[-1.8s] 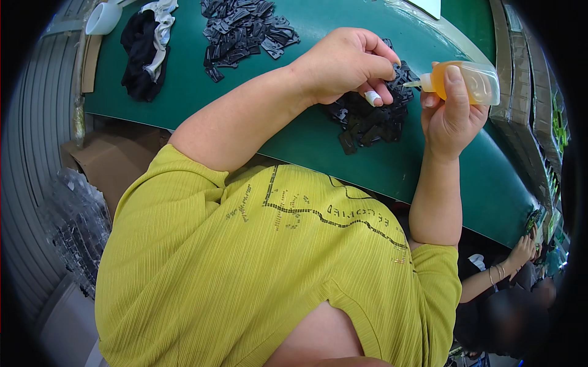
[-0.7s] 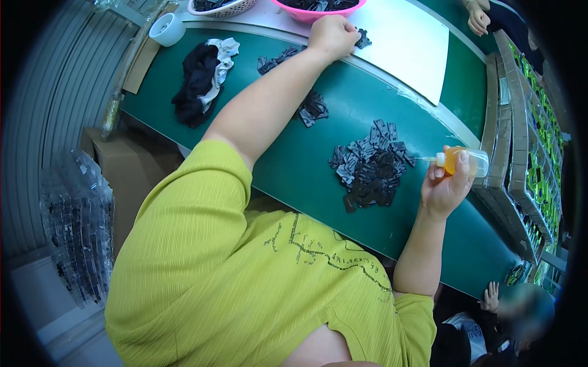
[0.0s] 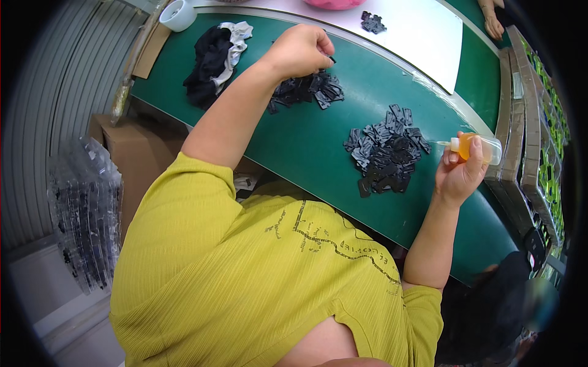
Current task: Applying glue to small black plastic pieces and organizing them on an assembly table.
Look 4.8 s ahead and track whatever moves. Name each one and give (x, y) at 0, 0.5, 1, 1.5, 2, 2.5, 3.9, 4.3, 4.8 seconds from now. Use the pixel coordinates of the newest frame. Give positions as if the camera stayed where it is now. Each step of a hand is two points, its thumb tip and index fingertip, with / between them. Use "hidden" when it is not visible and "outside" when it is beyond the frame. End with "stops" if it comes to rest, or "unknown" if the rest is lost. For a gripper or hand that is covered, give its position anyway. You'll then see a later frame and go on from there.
glue bottle with amber liquid: (476, 149) (471, 151) (459, 144) (462, 146) (457, 137) (465, 152) (475, 150) stops
small black plastic piece: (332, 61) (408, 126) (408, 139) (409, 139) (395, 125) (408, 131) (382, 22) stops
small black plastic piece: hidden hidden hidden hidden hidden hidden hidden (336, 86) (344, 68)
left hand: (330, 67)/(326, 58) (407, 131)/(411, 123) (406, 142)/(407, 135) (407, 143)/(408, 135) (387, 122)/(388, 115) (404, 131)/(404, 123) (374, 28)/(364, 30) (333, 90)/(332, 76) (340, 72)/(340, 66)
right hand: (478, 139)/(472, 138) (471, 141)/(467, 139) (454, 134)/(454, 131) (457, 133)/(457, 132) (445, 127)/(450, 127) (457, 140)/(455, 139) (476, 140)/(471, 139) stops

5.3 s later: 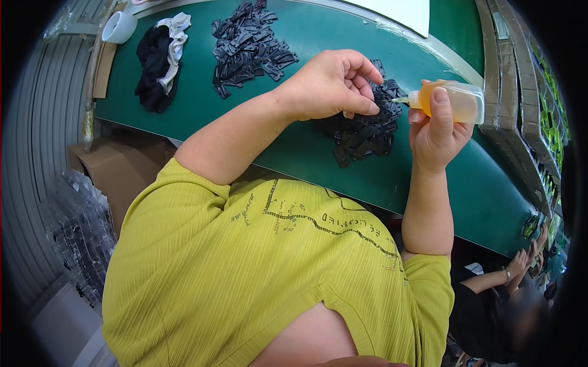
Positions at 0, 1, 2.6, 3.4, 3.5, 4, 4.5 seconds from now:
glue bottle with amber liquid: (447, 102) (442, 101) (446, 83) (443, 81) stops
small black plastic piece: (379, 94) (377, 100) (356, 69) (345, 45) (351, 55) stops
left hand: (377, 108)/(377, 87) (375, 112)/(379, 92) (357, 78)/(354, 64) (346, 50)/(342, 38) (351, 61)/(348, 51) unknown
right hand: (440, 89)/(440, 85) (432, 89)/(434, 83) (449, 73)/(443, 75) (447, 70)/(444, 73) (441, 70)/(440, 73) stops

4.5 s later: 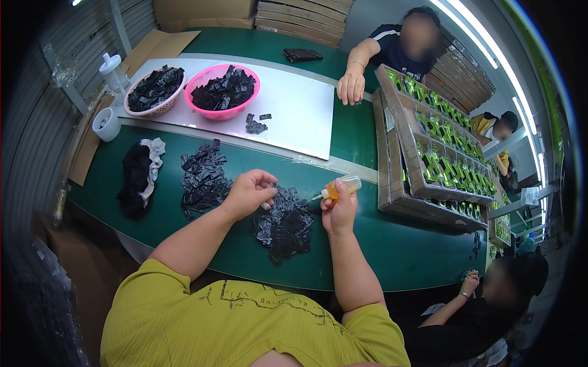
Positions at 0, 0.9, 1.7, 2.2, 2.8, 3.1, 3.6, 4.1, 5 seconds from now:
glue bottle with amber liquid: (340, 187) (340, 187) (343, 187) (340, 190) (313, 191) (311, 191) (357, 189) (367, 187) hidden
small black plastic piece: (276, 186) (276, 186) (280, 183) (280, 185) (280, 186) (280, 186) (282, 187) (286, 195) (259, 181)
left hand: (275, 191)/(275, 182) (274, 191)/(276, 182) (279, 189)/(279, 181) (279, 189)/(280, 182) (279, 190)/(279, 182) (280, 190)/(280, 182) (282, 191)/(283, 184) (281, 201)/(284, 194) (223, 138)/(214, 131)
right hand: (339, 180)/(339, 182) (339, 180)/(340, 182) (345, 176)/(341, 180) (338, 183)/(337, 180) (306, 187)/(310, 181) (304, 186)/(308, 182) (363, 182)/(354, 180) (371, 180)/(363, 180) (366, 192)/(367, 190)

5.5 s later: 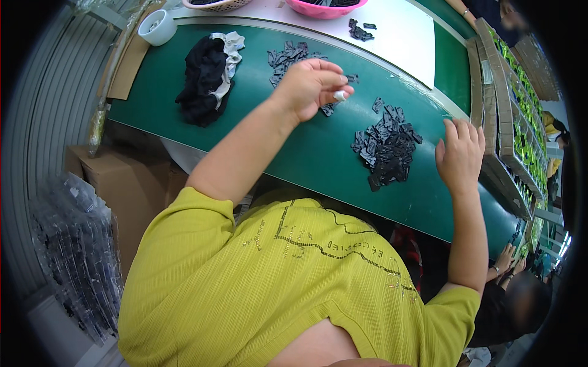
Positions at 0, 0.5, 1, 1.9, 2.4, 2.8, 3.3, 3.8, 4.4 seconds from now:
pile of black plastic pieces: (294, 69) (294, 69) (294, 69) (303, 85) (324, 101) (371, 128) hidden hidden hidden
small black plastic piece: hidden hidden (394, 123) (385, 51) (378, 42) stops
left hand: (342, 75)/(339, 72) (347, 91)/(344, 85) (351, 82)/(351, 82) (320, 70)/(302, 36) (321, 124)/(334, 72) (366, 154)/(379, 108) (333, 51)/(325, 27) outside outside
right hand: (447, 141)/(448, 123) (420, 155)/(433, 137) (390, 122)/(396, 117) (381, 40)/(385, 43) (399, 180)/(427, 131) (375, 180)/(400, 129) (399, 169)/(426, 136) (418, 164)/(430, 147) (416, 166)/(429, 148)

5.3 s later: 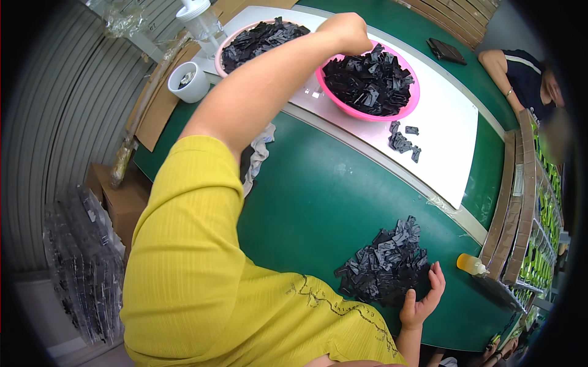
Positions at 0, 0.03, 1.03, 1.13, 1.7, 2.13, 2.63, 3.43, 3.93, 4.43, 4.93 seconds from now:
pale pink perforated basket: (260, 48) (260, 48) (260, 48) (260, 48) (253, 56) (292, 204) (333, 213) (373, 47) (370, 52) (373, 48) (375, 42)
batch of black plastic pieces: (260, 45) (260, 45) (260, 45) (260, 45) (248, 58) (287, 214) (330, 217) (375, 54) (371, 58) (375, 65) (376, 75)
left hand: (361, 45)/(354, 40) (363, 48)/(357, 43) (304, 45)/(302, 29) (244, 48)/(231, 37) (218, 80)/(223, 78) (235, 196)/(236, 196) (267, 199)/(265, 207) (321, 25)/(314, 37) (305, 29)/(312, 31) (302, 28)/(321, 28) (312, 20)/(325, 26)
right hand: (412, 289)/(432, 270) (412, 289)/(432, 270) (414, 288)/(432, 269) (415, 286)/(432, 268) (422, 276)/(436, 264) (420, 250)/(422, 224) (402, 207)/(393, 196) (418, 64)/(414, 50) (434, 69)/(418, 55) (442, 78)/(430, 64) (437, 70)/(422, 61)

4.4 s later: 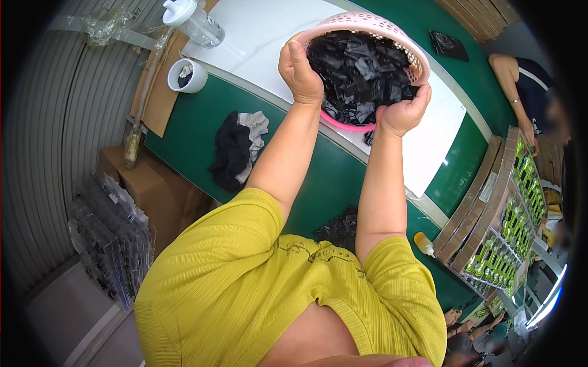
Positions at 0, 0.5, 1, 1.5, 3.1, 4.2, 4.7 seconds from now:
pale pink perforated basket: (360, 57) (365, 49) (369, 46) (363, 44) (367, 24) (398, 30) (402, 44)
batch of black plastic pieces: (359, 73) (361, 81) (360, 84) (359, 87) (355, 71) stops
left hand: (290, 42)/(311, 32) (300, 30)/(315, 28) (287, 29)/(319, 29) (295, 34)/(314, 26) (307, 16)/(326, 18) (362, 107)/(367, 59) (363, 85)/(359, 47)
right hand: (427, 89)/(419, 73) (424, 80)/(412, 66) (434, 89)/(421, 69) (415, 75)/(416, 60) (399, 47)/(406, 36) (424, 62)/(420, 52) (416, 56)/(414, 48)

